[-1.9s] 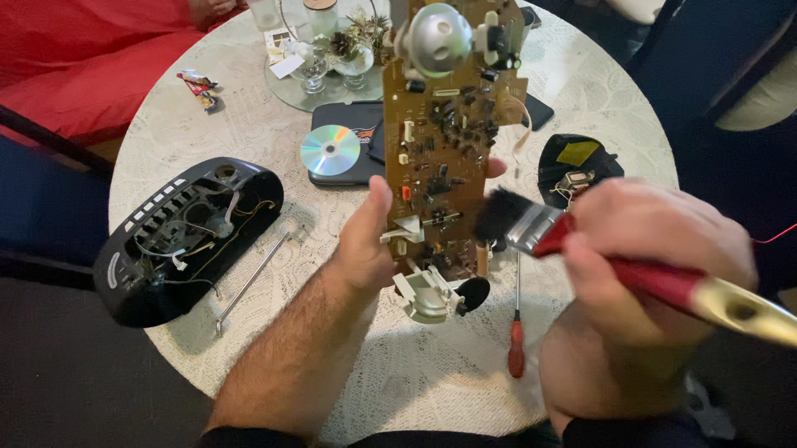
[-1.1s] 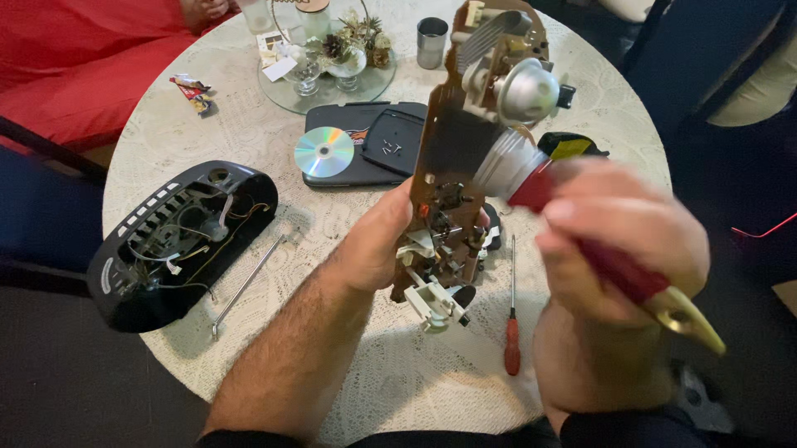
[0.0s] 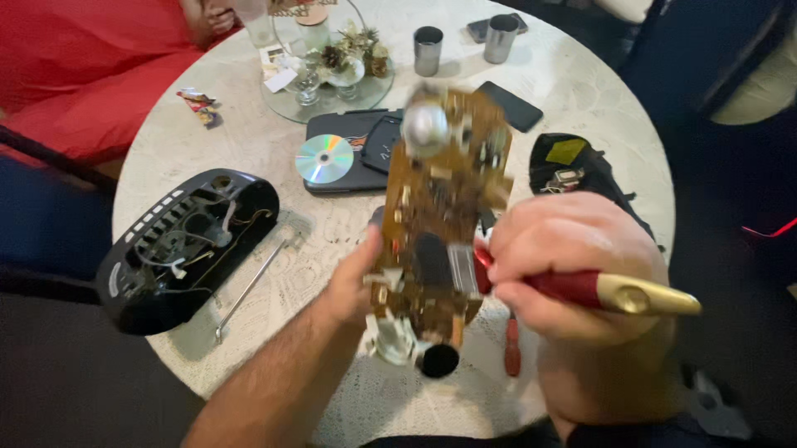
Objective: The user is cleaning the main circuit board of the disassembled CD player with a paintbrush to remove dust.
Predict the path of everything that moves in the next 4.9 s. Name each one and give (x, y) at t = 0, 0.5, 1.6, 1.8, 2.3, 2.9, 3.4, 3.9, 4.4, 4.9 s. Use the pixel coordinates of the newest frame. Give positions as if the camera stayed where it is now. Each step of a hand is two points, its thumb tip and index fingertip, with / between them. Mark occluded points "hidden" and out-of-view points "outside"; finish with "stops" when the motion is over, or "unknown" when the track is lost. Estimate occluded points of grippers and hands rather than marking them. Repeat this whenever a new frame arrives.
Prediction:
brown and green circuit board: (436, 221) (393, 273) (369, 252) (369, 242) (370, 253) (383, 257) (384, 258) (385, 264) (386, 269) (385, 259)
red and gold handled paintbrush: (548, 284) (484, 296) (444, 256) (435, 274) (461, 253) (476, 283) (470, 303) (474, 270) (468, 293) (462, 308)
left hand: (370, 227)/(428, 248) (353, 267)/(425, 290) (343, 256)/(395, 248) (323, 269)/(355, 268) (347, 263)/(403, 253) (327, 263)/(405, 254) (356, 256)/(427, 260) (357, 265)/(414, 250) (361, 273)/(407, 247) (355, 271)/(406, 252)
right hand: (496, 288)/(496, 280) (457, 299)/(460, 299) (416, 260)/(420, 257) (417, 287)/(419, 276) (447, 259)/(448, 250) (457, 295)/(459, 296) (447, 305)/(442, 307) (458, 272)/(459, 278) (448, 302)/(444, 288) (442, 316)/(441, 314)

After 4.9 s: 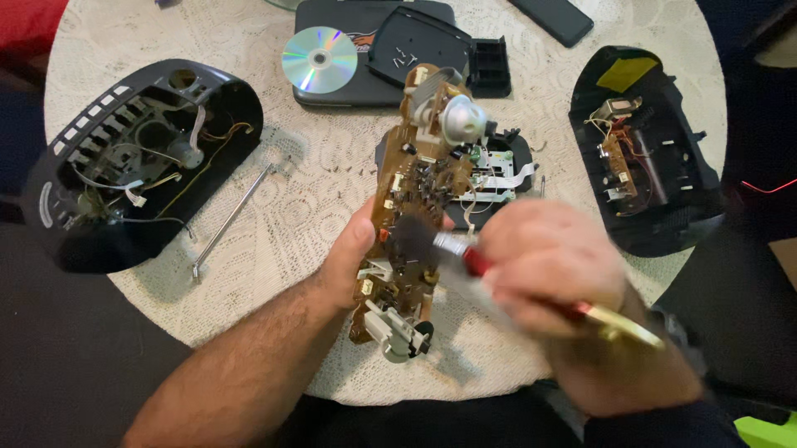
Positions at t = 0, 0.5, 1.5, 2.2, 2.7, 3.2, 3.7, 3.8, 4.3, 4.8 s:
brown and green circuit board: (408, 209) (395, 209) (400, 204) (400, 207) (401, 210) (406, 223) (414, 251) (418, 227) (439, 206) (402, 220)
red and gold handled paintbrush: (523, 284) (545, 294) (599, 243) (574, 260) (527, 259) (517, 252) (509, 282) (535, 244) (489, 289) (612, 173)
left hand: (373, 224)/(432, 201) (341, 207)/(436, 215) (346, 200)/(431, 211) (338, 203)/(427, 220) (344, 208)/(429, 225) (360, 216)/(433, 224) (411, 245)/(446, 235) (411, 244)/(447, 230) (397, 236)/(449, 219) (334, 217)/(435, 209)
right hand: (496, 293)/(490, 288) (510, 292)/(514, 286) (584, 241)/(580, 236) (538, 261)/(527, 259) (487, 287)/(501, 249) (478, 281)/(492, 245) (472, 310)/(479, 281) (498, 253)/(504, 226) (450, 304)/(455, 287) (587, 183)/(613, 161)

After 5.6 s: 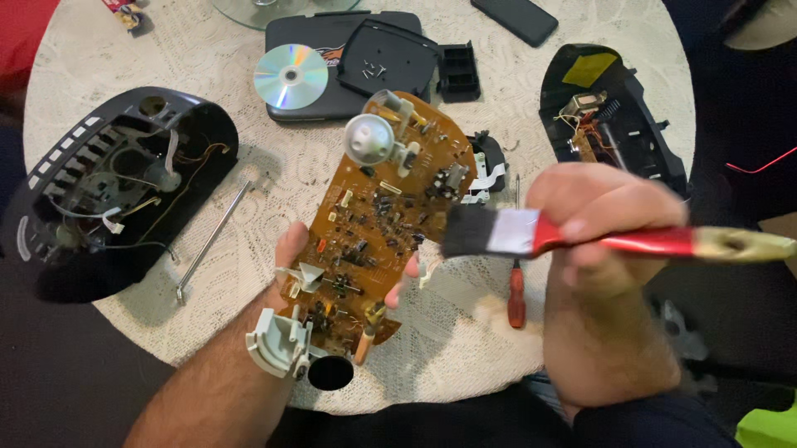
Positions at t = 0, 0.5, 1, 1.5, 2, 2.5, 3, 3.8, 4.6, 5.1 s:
brown and green circuit board: (371, 234) (361, 223) (372, 233) (385, 249) (383, 243) (375, 243) (387, 245) (383, 242) (386, 257) (378, 242)
red and gold handled paintbrush: (604, 239) (572, 249) (591, 217) (561, 251) (573, 204) (622, 175) (575, 194) (571, 186) (602, 214) (647, 176)
left hand: (294, 227)/(407, 218) (283, 228)/(397, 221) (297, 226)/(417, 183) (323, 257)/(417, 196) (332, 250)/(402, 224) (308, 226)/(410, 223) (333, 212)/(439, 202) (321, 218)/(419, 227) (313, 229)/(408, 238) (271, 225)/(362, 226)
right hand: (577, 252)/(570, 239) (536, 243)/(546, 246) (568, 214)/(583, 210) (517, 248)/(528, 238) (539, 178)/(552, 193) (632, 180)/(637, 170) (542, 180)/(549, 193) (542, 176)/(553, 173) (577, 209)/(586, 212) (657, 168)/(657, 166)

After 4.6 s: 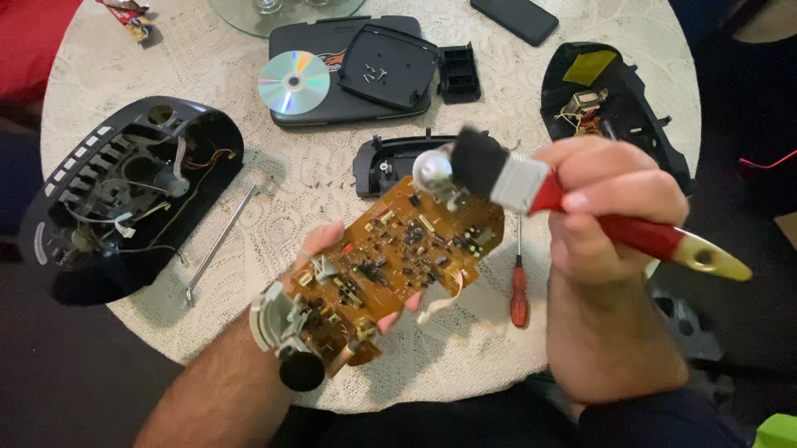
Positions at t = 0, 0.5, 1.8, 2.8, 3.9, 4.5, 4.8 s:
brown and green circuit board: (386, 259) (380, 244) (375, 235) (352, 216) (318, 166) (359, 153) (332, 147)
red and gold handled paintbrush: (595, 214) (641, 175) (571, 198) (547, 207) (459, 205) (558, 165) (479, 242)
left hand: (314, 233)/(408, 240) (274, 229)/(364, 229) (317, 219)/(410, 220) (293, 223)/(393, 195) (360, 261)/(386, 163) (324, 203)/(418, 182) (293, 199)/(392, 173)
right hand: (570, 210)/(579, 212) (650, 168)/(652, 165) (540, 180)/(549, 189) (530, 222)/(522, 200) (412, 293)/(440, 234) (594, 227)/(580, 174) (486, 265)/(471, 248)

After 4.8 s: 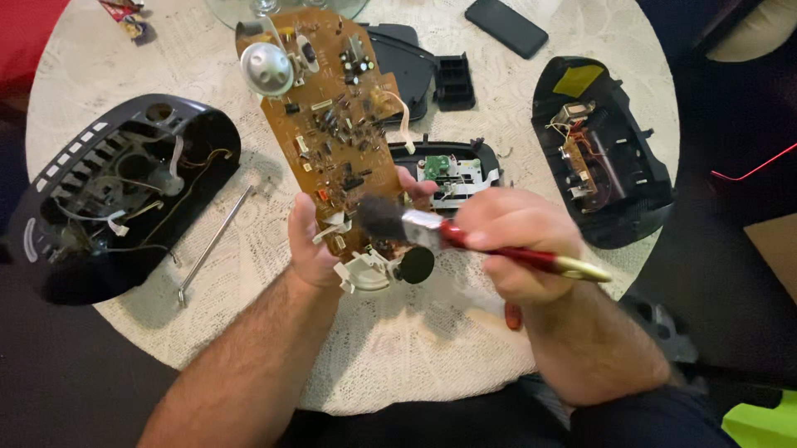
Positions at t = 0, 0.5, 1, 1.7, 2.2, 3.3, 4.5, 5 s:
brown and green circuit board: (339, 147) (338, 149) (354, 145) (361, 152) (375, 152) (372, 153) (292, 149) (271, 153)
red and gold handled paintbrush: (479, 241) (460, 274) (488, 239) (464, 252) (504, 208) (518, 227) (470, 302) (449, 311)
left hand: (300, 196)/(396, 174) (298, 198)/(400, 179) (300, 194)/(405, 179) (315, 198)/(405, 184) (338, 198)/(415, 183) (323, 196)/(417, 167) (249, 187)/(361, 156) (228, 191)/(343, 157)
right hand: (486, 264)/(472, 247) (447, 279)/(446, 276) (485, 259)/(475, 248) (471, 273)/(452, 263) (523, 233)/(508, 215) (532, 245)/(519, 242) (505, 341)/(472, 310) (433, 322)/(437, 319)

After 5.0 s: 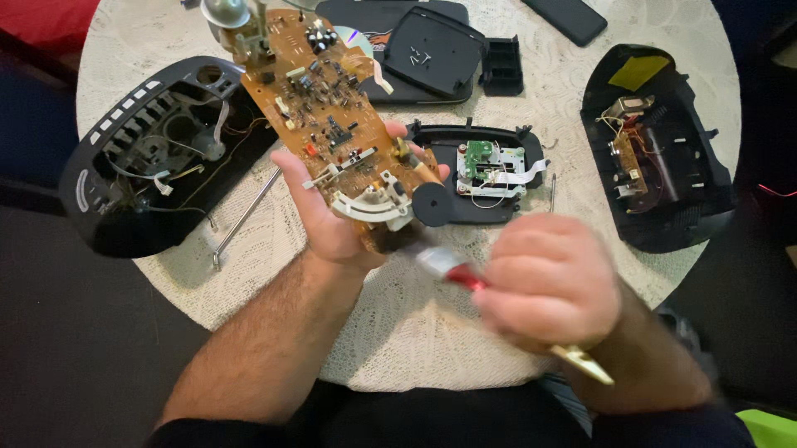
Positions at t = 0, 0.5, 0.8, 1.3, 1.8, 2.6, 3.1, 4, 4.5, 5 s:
brown and green circuit board: (321, 121) (340, 117) (373, 124) (368, 120) (360, 118) (355, 130) (358, 125) (361, 117) (395, 93) (319, 150)
red and gold handled paintbrush: (492, 296) (628, 279) (469, 253) (466, 252) (466, 250) (498, 247) (538, 222) (514, 254) (588, 161) (493, 201)
left hand: (275, 156)/(393, 130) (280, 158)/(419, 134) (327, 190)/(421, 140) (318, 188)/(408, 132) (320, 192)/(420, 148) (407, 220)/(397, 132) (334, 168)/(423, 150) (379, 186)/(401, 141) (362, 160)/(353, 124) (292, 214)/(386, 114)
right hand: (475, 306)/(478, 303) (621, 286)/(599, 274) (453, 284)/(435, 226) (443, 268)/(442, 222) (445, 259)/(441, 218) (442, 248)/(448, 213) (471, 228)/(469, 200) (450, 258)/(455, 209) (556, 156)/(516, 155) (463, 201)/(452, 211)

